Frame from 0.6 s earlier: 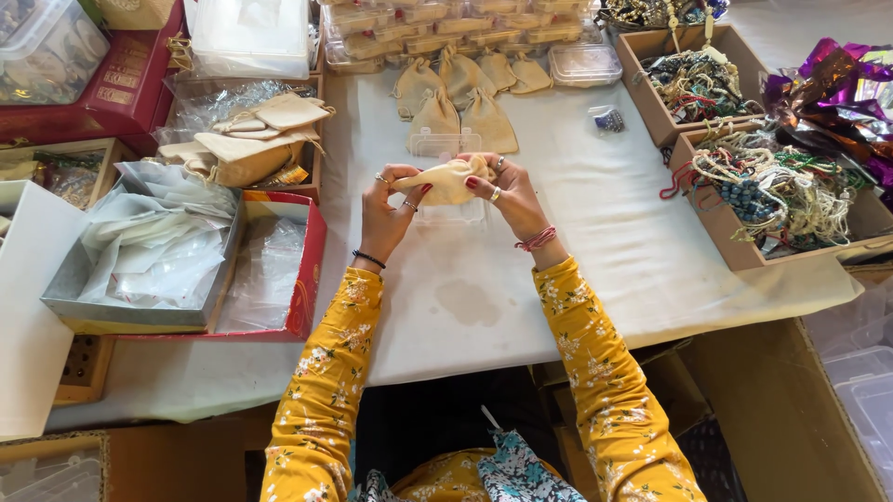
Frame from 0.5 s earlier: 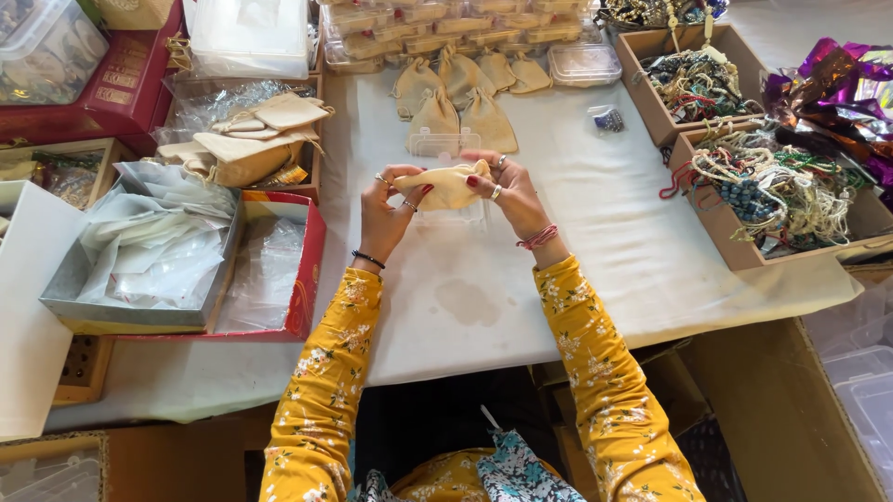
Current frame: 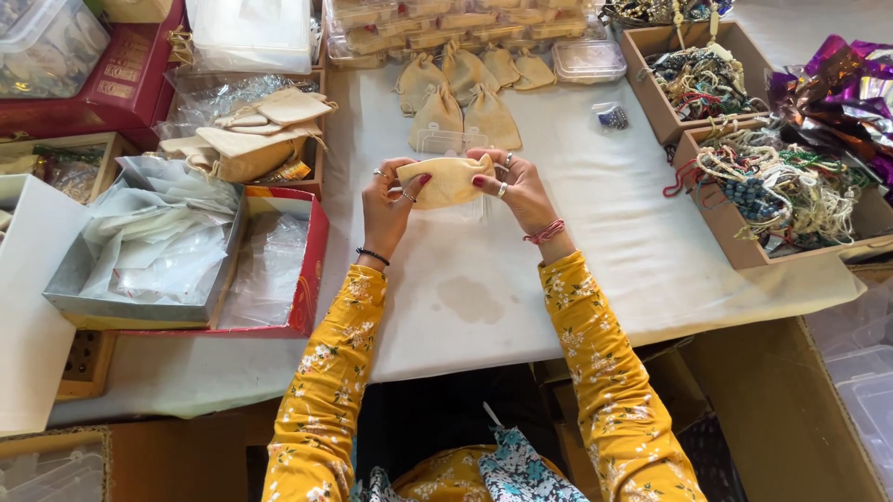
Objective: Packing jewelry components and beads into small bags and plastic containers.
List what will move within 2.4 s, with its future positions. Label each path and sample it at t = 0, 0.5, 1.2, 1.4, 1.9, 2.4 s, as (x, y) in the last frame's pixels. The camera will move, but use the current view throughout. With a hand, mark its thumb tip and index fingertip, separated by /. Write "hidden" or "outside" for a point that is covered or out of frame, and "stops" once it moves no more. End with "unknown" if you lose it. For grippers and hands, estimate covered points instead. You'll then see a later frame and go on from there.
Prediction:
beige cloth drawstring pouch: (442, 181) (446, 183) (452, 206) (453, 210) (448, 216) (445, 216)
clear plastic box with hinged lid: (451, 180) (451, 181) (455, 198) (456, 199) (453, 200) (447, 195)
left hand: (426, 177)/(417, 166) (420, 175)/(426, 170) (423, 182)/(423, 181) (432, 193)/(423, 189) (432, 201)/(411, 180) (413, 188)/(413, 175)
right hand: (474, 178)/(469, 156) (478, 175)/(481, 168) (480, 194)/(474, 188) (474, 204)/(471, 196) (466, 212)/(468, 204) (481, 219)/(464, 196)

